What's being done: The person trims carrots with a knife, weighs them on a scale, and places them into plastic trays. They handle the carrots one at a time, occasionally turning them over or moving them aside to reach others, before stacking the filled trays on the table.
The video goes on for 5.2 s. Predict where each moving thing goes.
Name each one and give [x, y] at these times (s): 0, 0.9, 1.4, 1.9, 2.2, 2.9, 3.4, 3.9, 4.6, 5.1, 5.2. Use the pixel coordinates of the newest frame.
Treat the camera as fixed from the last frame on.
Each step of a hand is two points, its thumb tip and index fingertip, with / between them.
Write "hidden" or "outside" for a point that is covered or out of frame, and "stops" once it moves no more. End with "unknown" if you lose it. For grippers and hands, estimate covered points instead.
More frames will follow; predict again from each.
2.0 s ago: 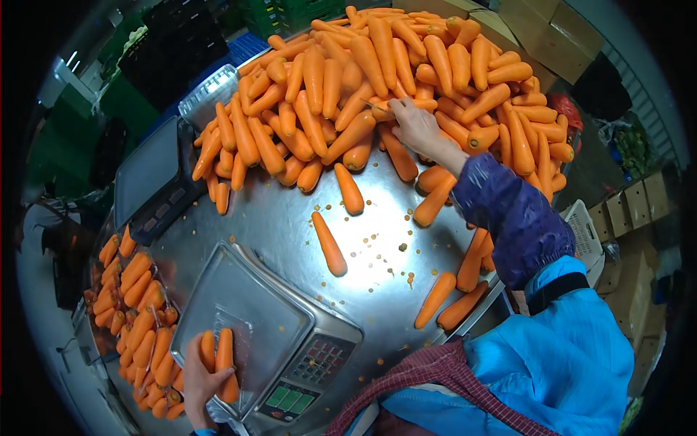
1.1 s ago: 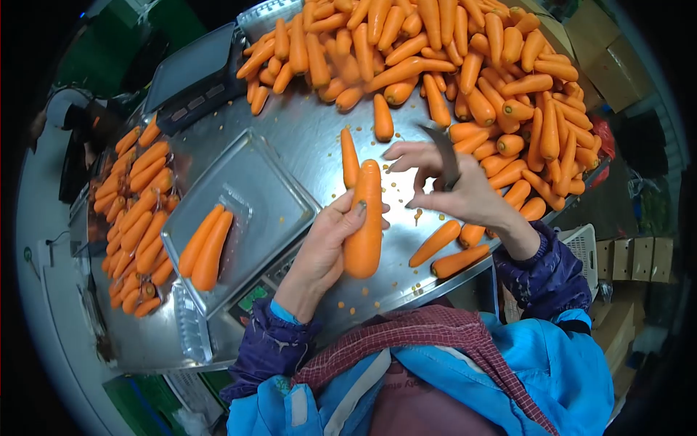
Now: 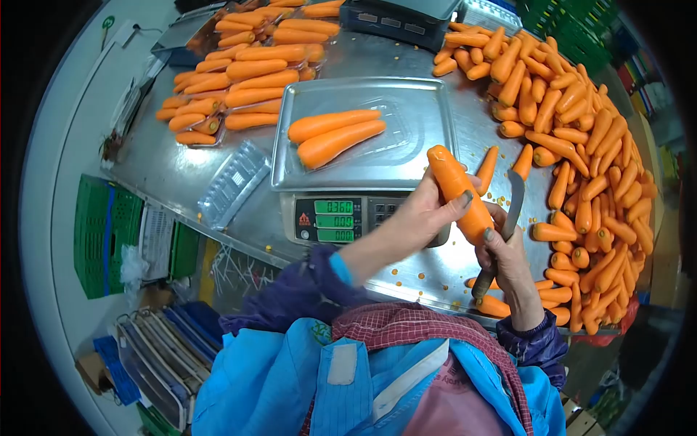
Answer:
curved knife: [503, 234] [433, 113] [437, 137] [385, 45] [351, 34] [379, 40] [438, 196] [459, 274] [554, 216] [546, 222] [545, 223]
clear plastic tray: [346, 135] [346, 135] [355, 140] [310, 41] [296, 31] [302, 33] [302, 33] hidden hidden hidden hidden
carrot: [330, 122] [330, 122] [330, 122] [290, 25] [282, 16] [271, 19] hidden hidden hidden hidden hidden
carrot: [339, 143] [339, 143] [339, 143] [300, 46] [287, 34] [295, 36] [295, 36] hidden hidden hidden hidden
carrot: [460, 196] [353, 121] [353, 121] [323, 29] [308, 22] [310, 27] [310, 27] hidden hidden hidden hidden
clear plastic tray: [233, 184] [233, 184] [233, 184] [233, 184] [233, 184] [233, 184] [237, 181] [231, 179] [355, 126] [375, 133] [375, 133]
left hand: [468, 198]/[466, 168] [291, 157]/[290, 132] [296, 159]/[286, 148] [265, 42]/[263, 39] [258, 26]/[254, 25] [224, 78]/[221, 79] [236, 206]/[231, 205] [233, 199]/[229, 204] [316, 146]/[313, 134] [398, 169]/[404, 159] [411, 172]/[417, 166]
right hand: [490, 228]/[476, 207] [406, 119]/[407, 101] [421, 147]/[424, 136] [363, 48]/[370, 48] [332, 37]/[337, 36] [355, 41]/[359, 41] [412, 193]/[408, 189] [446, 269]/[436, 270] [549, 205]/[548, 196] [563, 167]/[573, 155] [560, 173]/[573, 165]

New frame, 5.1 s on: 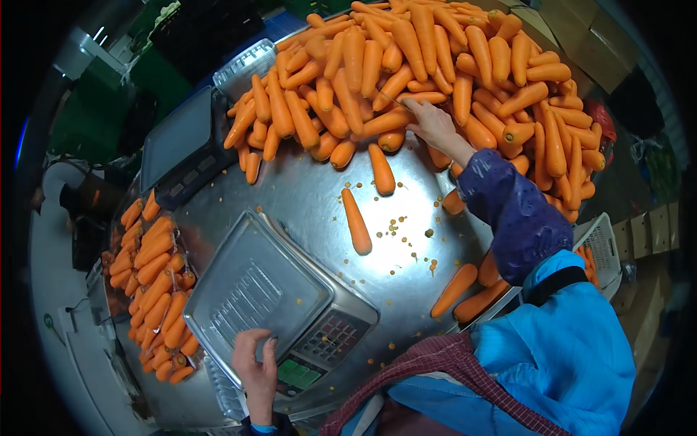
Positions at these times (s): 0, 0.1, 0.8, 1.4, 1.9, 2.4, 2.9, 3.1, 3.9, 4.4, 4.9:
curved knife: [437, 217] [435, 222] [420, 270] [439, 227] [416, 121] [401, 118] [403, 232] [400, 259] [413, 235] [406, 110] [426, 52]
carrot: [383, 123] [389, 129] [377, 276] [228, 292] [248, 303] [232, 320] [226, 299] stops
carrot: hidden hidden hidden hidden hidden [373, 85] [369, 255] [350, 277] [258, 298] stops
left hand: [270, 343]/[265, 337] [279, 336]/[276, 332] [371, 309]/[348, 266] [233, 311]/[227, 287] [248, 305]/[239, 283] [253, 296]/[251, 282] [362, 287]/[348, 248] [360, 304]/[344, 266] [265, 317]/[251, 289] [262, 317]/[247, 290] [259, 310]/[251, 288]
right hand: [412, 128]/[409, 104] [416, 136]/[419, 113] [401, 298]/[386, 273] [415, 233]/[411, 230] [394, 124]/[396, 124] [380, 107]/[380, 112] [388, 242]/[370, 258] [394, 263]/[372, 250] [408, 247]/[403, 247] [395, 120]/[394, 114] [422, 66]/[437, 51]

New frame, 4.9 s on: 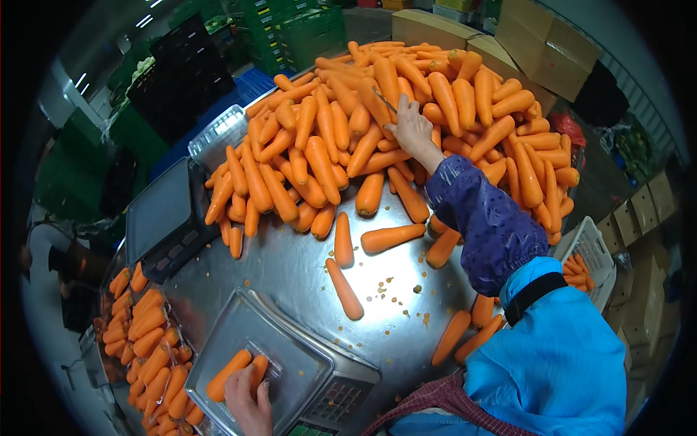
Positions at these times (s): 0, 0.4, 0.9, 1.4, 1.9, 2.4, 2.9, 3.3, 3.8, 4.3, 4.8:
curved knife: [392, 109] [414, 133] [415, 300] [407, 337] [349, 409] [365, 348] [377, 357] [336, 370] [266, 353] [270, 363] [167, 412]
clear plastic tray: [253, 376] [253, 376] [253, 376] [253, 376] [253, 376] [253, 376] [253, 376] [253, 376] [244, 377] [247, 376] [167, 419]
carrot: [228, 375] [228, 375] [228, 375] [228, 375] [228, 375] [228, 375] [228, 375] [228, 375] [228, 375] [228, 375] [151, 403]
carrot: [257, 372] [255, 373] [246, 388] [246, 388] [246, 388] [246, 388] [245, 388] [246, 399] [246, 403] [246, 403] [165, 435]
large carrot: [376, 107] [388, 109] [343, 287] [291, 388] [300, 390] [311, 400] [345, 382] [289, 374] [247, 374] [247, 376] [159, 417]
left hand: [264, 386]/[253, 367] [270, 390]/[260, 369] [321, 354]/[303, 320] [273, 414]/[268, 384] [273, 414]/[285, 394] [286, 419]/[293, 397] [264, 403]/[236, 392] [241, 425]/[222, 413] [223, 426]/[208, 415] [226, 422]/[210, 403] [157, 431]/[151, 423]
right hand: [390, 125]/[403, 106] [391, 132]/[398, 131] [402, 343]/[379, 316] [387, 362]/[375, 347] [351, 392]/[331, 391] [348, 373]/[335, 362] [351, 376]/[352, 353] [305, 368]/[319, 360] [258, 370]/[253, 352] [268, 375]/[265, 363] [169, 421]/[168, 414]

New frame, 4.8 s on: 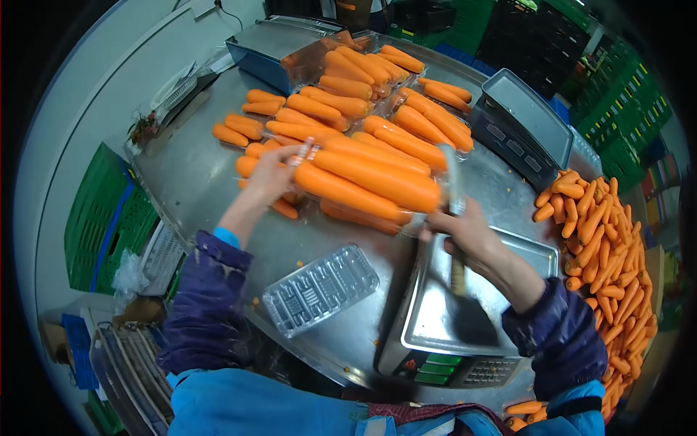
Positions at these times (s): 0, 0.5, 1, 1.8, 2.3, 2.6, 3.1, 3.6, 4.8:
curved knife: [455, 218] [324, 164] [462, 119] [480, 142] [495, 163] [515, 214] [514, 316] hidden [496, 164]
carrot: [439, 120] [439, 120] [444, 123] [446, 128] [463, 154] [487, 212] [498, 316] [492, 316] [492, 316]
clear plastic tray: [359, 185] [270, 144] [276, 139] [276, 139] [276, 139] [276, 139] [276, 139] hidden hidden
carrot: [372, 154] [280, 130] [277, 131] hidden hidden hidden hidden hidden hidden
carrot: [345, 193] [260, 143] [273, 134] [273, 134] [273, 134] [273, 134] hidden hidden hidden
large carrot: [381, 180] [281, 137] [298, 131] [298, 131] [298, 131] [298, 131] hidden hidden hidden
left hand: [305, 162]/[308, 148] [234, 133]/[239, 131] [216, 126]/[218, 119] [319, 121]/[324, 117] [394, 144]/[402, 131] [483, 202]/[492, 190] [489, 291]/[493, 292] [471, 285]/[476, 285] [383, 113]/[379, 106]
right hand: [428, 218]/[432, 211] [309, 162]/[311, 162] [458, 139]/[460, 122] [460, 147]/[465, 128] [469, 178]/[473, 144] [496, 239]/[501, 199] [516, 340]/[524, 317] [579, 263]/[592, 263] [482, 163]/[485, 165]

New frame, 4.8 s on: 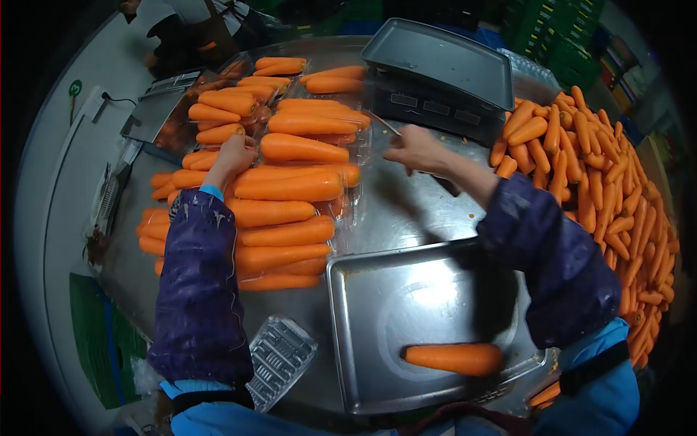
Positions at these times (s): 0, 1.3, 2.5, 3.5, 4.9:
curved knife: [408, 147] [495, 355] hidden [601, 407] [613, 386]
clear plastic tray: [310, 144] [439, 294] [455, 297] stops
carrot: [308, 124] [447, 272] stops
carrot: [302, 149] [442, 306] [451, 317] stops
long carrot: hidden hidden [638, 362] [596, 390] [571, 423]
left hand: [255, 151]/[252, 143] [368, 352]/[365, 330] [550, 402]/[554, 396] [613, 388]/[612, 364] [591, 425]/[592, 413]
right hand: [388, 156]/[396, 153] [474, 372]/[492, 346] [631, 370]/[636, 366] [599, 416]/[588, 398] [609, 387]/[615, 375]

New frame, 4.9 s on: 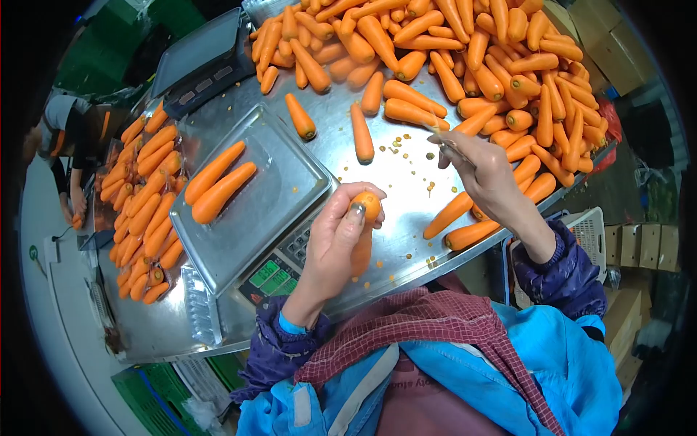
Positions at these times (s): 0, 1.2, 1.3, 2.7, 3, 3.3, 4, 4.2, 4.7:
curved knife: [457, 155] [389, 159] [362, 147] hidden [295, 101] [298, 117] [250, 139] [202, 124] [176, 141]
clear plastic tray: [225, 180] [225, 180] [225, 180] [225, 180] [225, 180] [225, 180] [213, 181] [163, 167] [154, 165]
carrot: [222, 193] [222, 193] [222, 193] [222, 193] [222, 193] [222, 193] [207, 195] [156, 172] [149, 174]
long carrot: [364, 223] [337, 175] [310, 166] [222, 178] [220, 178] [220, 178] [206, 171] [161, 149] [152, 157]
left hand: [362, 210]/[382, 197] [255, 248]/[250, 239] [224, 233]/[218, 222] [187, 193]/[188, 197] [160, 247]/[166, 259] [183, 250]/[181, 241] [183, 231]/[180, 220] [133, 203]/[134, 194] [132, 196]/[133, 193]
right hand: [451, 159]/[437, 138] [366, 202]/[362, 178] [338, 188]/[336, 166] [243, 170]/[230, 150] [275, 126]/[279, 109] [274, 136]/[282, 127] [242, 157]/[241, 150] [191, 142]/[195, 135] [169, 152]/[170, 148]

